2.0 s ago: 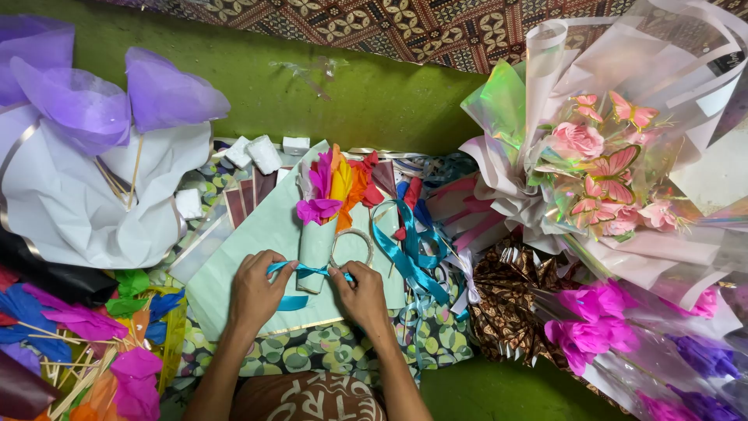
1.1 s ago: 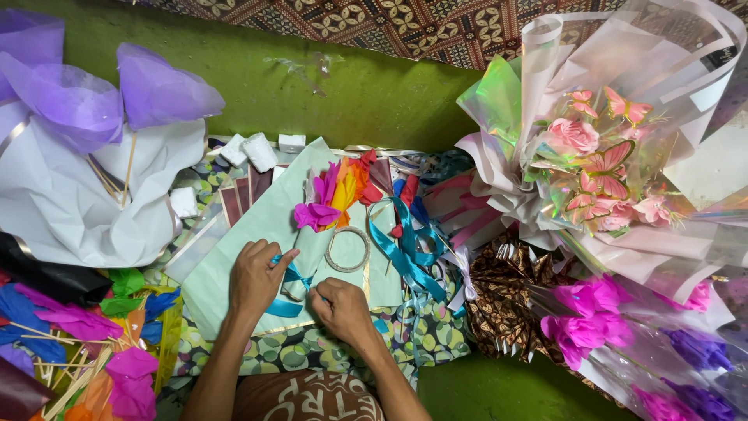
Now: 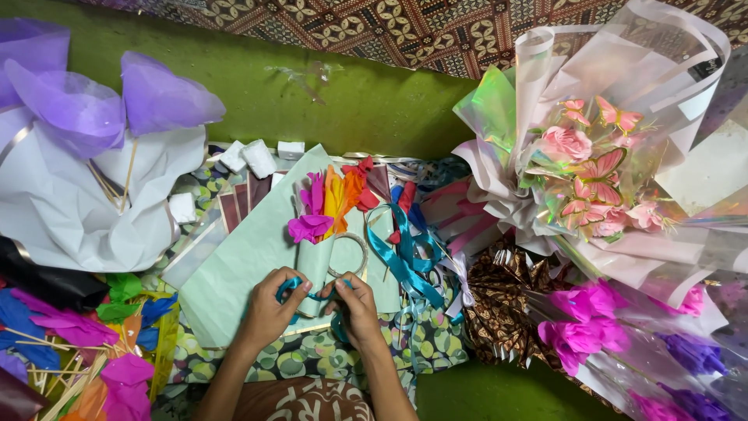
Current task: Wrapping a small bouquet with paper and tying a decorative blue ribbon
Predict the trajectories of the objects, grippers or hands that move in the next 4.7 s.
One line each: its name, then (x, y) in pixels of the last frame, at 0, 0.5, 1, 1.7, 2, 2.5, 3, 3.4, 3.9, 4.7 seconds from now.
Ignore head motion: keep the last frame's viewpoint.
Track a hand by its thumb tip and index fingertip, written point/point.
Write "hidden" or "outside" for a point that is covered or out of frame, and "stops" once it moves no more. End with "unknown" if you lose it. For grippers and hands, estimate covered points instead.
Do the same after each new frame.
small paper flower bouquet in mint wrap: (313, 240) (322, 244) (321, 243) (317, 243) (326, 241) (330, 243) stops
left hand: (308, 284)/(305, 288) (309, 287)/(298, 291) (304, 285)/(298, 289) (303, 286)/(299, 287) (305, 291)/(301, 298) (319, 301)/(311, 294) (318, 299)/(316, 292) (317, 285)/(303, 302) (312, 293)/(301, 303) (314, 289)/(307, 299)
right hand: (337, 281)/(334, 292) (314, 284)/(338, 270) (310, 285)/(328, 285) (315, 301)/(333, 307) (336, 287)/(348, 302) (351, 283)/(355, 285) (334, 302)/(346, 295) (335, 293)/(338, 292) (335, 291)/(339, 286) (338, 282)/(334, 274)

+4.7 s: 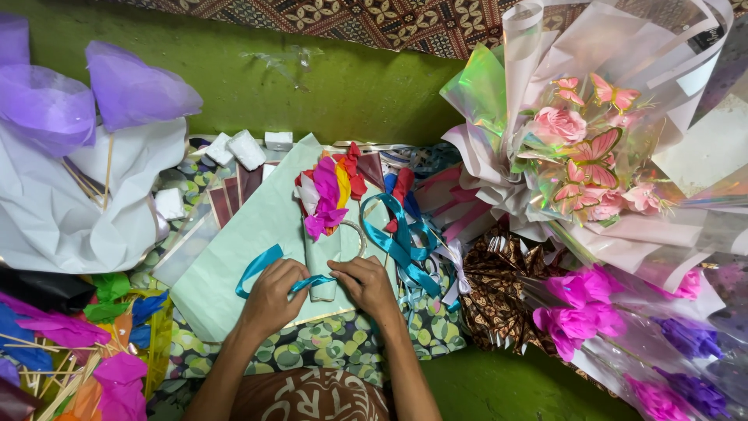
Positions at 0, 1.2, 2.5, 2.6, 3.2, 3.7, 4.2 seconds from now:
small paper flower bouquet in mint wrap: (324, 229) (317, 231) (308, 238) stops
blue satin ribbon piece: (317, 280) (314, 286) (321, 296) (322, 296) (313, 296) stops
right hand: (331, 274)/(326, 266) (331, 284)/(344, 295) (348, 289)/(341, 301) (363, 284)/(374, 278) (323, 295)/(330, 300) (320, 289)/(345, 303) (324, 290)/(336, 304)

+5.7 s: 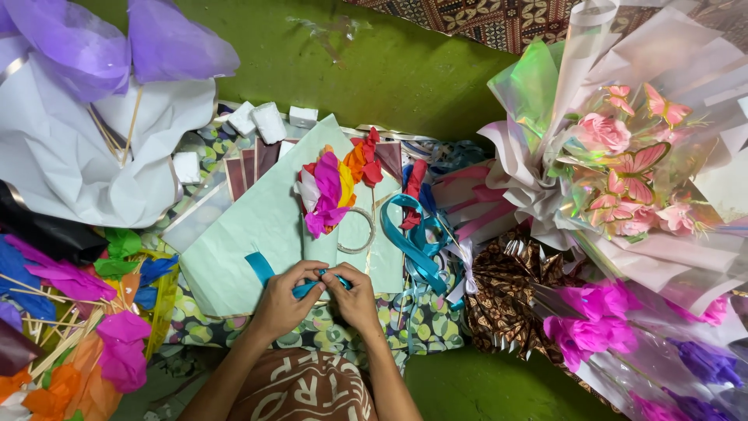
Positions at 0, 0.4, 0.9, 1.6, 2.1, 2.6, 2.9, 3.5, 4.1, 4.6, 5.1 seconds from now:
small paper flower bouquet in mint wrap: (323, 225) (321, 225) (322, 221) (325, 215) (328, 214) (328, 206) (330, 201) (324, 198) (325, 197) (328, 202) (327, 204)
blue satin ribbon piece: (316, 281) (318, 283) (324, 275) (328, 268) (331, 274) (327, 261) (328, 259) (330, 253) (327, 251) (328, 257) (324, 259)
left hand: (322, 284)/(325, 270) (312, 274)/(321, 274) (317, 271)/(319, 270) (323, 268)/(326, 265) (324, 263)/(325, 263) (321, 254)/(324, 257) (320, 258)/(320, 258) (299, 248)/(300, 248) (309, 251)/(311, 243) (312, 257)/(316, 249) (307, 253)/(310, 252)
right hand: (322, 271)/(316, 276) (320, 275)/(317, 279) (336, 262)/(329, 261) (342, 262)/(324, 265) (320, 285)/(331, 280) (336, 260)/(328, 259) (342, 260)/(336, 247) (363, 248)/(352, 248) (339, 264)/(343, 265) (336, 275)/(344, 274) (328, 291)/(344, 288)

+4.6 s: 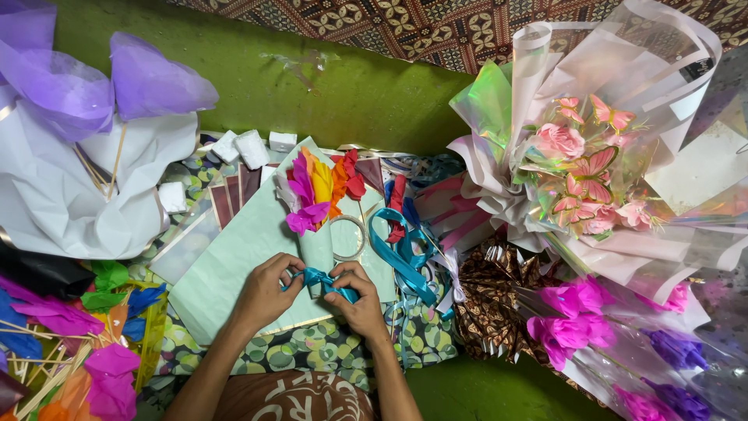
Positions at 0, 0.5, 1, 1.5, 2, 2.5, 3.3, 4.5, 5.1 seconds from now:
small paper flower bouquet in mint wrap: (312, 223) (312, 225) (311, 225) (315, 224) (313, 224) (314, 224) (310, 226) (287, 224) (288, 225)
left hand: (300, 278)/(303, 270) (294, 275)/(297, 273) (300, 280)/(302, 273) (301, 268)/(298, 258) (294, 265)/(292, 264) (290, 266)/(280, 255) (290, 274)/(284, 264) (270, 256)/(262, 257) (302, 286)/(285, 273)
right hand: (324, 294)/(332, 292) (317, 310)/(333, 307) (321, 293)/(323, 292) (321, 288)/(321, 289) (324, 285)/(321, 285) (328, 283)/(324, 286) (337, 273)/(335, 279) (349, 260)/(349, 268) (341, 263)/(340, 260)

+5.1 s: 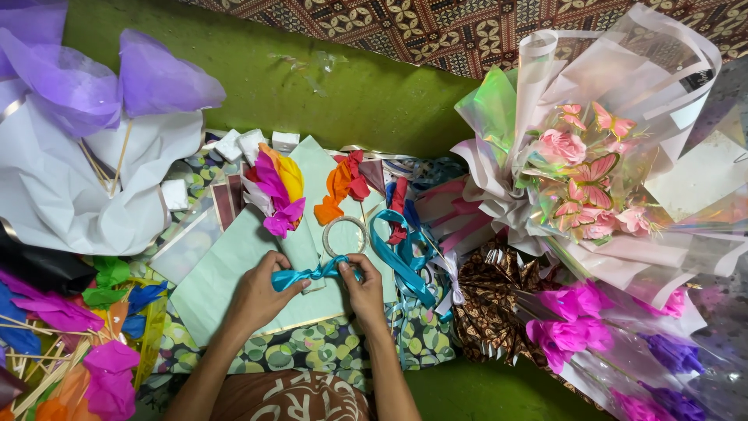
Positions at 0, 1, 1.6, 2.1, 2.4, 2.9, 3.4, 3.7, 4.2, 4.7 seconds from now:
small paper flower bouquet in mint wrap: (291, 225) (281, 229) (280, 227) (281, 227) (280, 227) (278, 227) (272, 222) (291, 222) (317, 227) (316, 229)
blue satin ribbon piece: (313, 274) (293, 278) (302, 277) (304, 276) (305, 275) (309, 275) (314, 268) (320, 275) (317, 280) (318, 282)
left hand: (304, 285)/(287, 272) (296, 286)/(278, 255) (283, 284)/(272, 250) (282, 287)/(266, 252) (286, 288)/(281, 267) (302, 285)/(292, 256) (301, 275)/(304, 272) (308, 285)/(310, 282) (307, 305)/(310, 302) (310, 298)/(314, 297)
right hand: (343, 263)/(342, 260) (293, 284)/(296, 277) (329, 284)/(327, 273) (329, 255)/(330, 260) (332, 254)/(335, 254) (327, 278)/(345, 253) (341, 259)/(348, 255) (333, 251)/(332, 259) (326, 254)/(328, 262) (342, 269)/(348, 270)

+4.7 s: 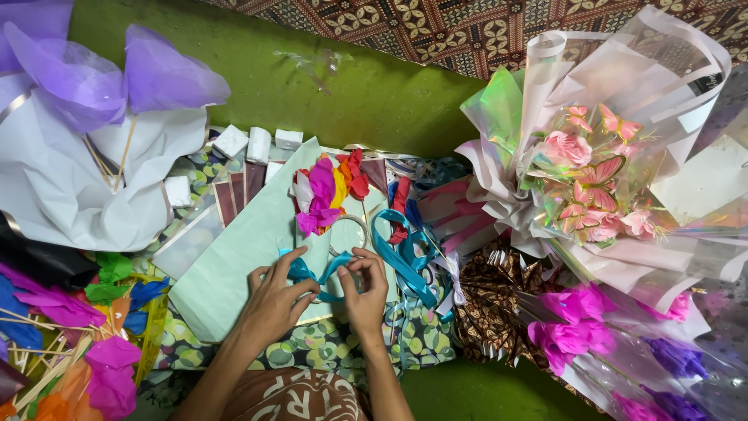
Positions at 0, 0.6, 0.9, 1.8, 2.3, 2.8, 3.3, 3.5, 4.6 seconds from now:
blue satin ribbon piece: (319, 281) (316, 279) (312, 277) (307, 275) (300, 268) (304, 265) (307, 274) stops
roll of tape: (347, 235) (347, 235) (347, 235) (347, 235) (347, 235) (347, 235) (347, 235) (347, 235) (342, 270)
left hand: (311, 296)/(315, 295) (305, 292)/(313, 290) (290, 280)/(300, 272) (294, 282)/(284, 273) (288, 277)/(293, 270) (291, 291)/(297, 276) (301, 290)/(291, 273) (298, 288)/(289, 273) (320, 282)/(320, 302)
right hand: (343, 268)/(350, 269) (318, 294)/(318, 285) (309, 296)/(316, 274) (314, 278)/(313, 277) (309, 281)/(304, 268) (303, 287)/(303, 263) (316, 293)/(321, 279) (322, 292)/(323, 284) (361, 283)/(350, 281)

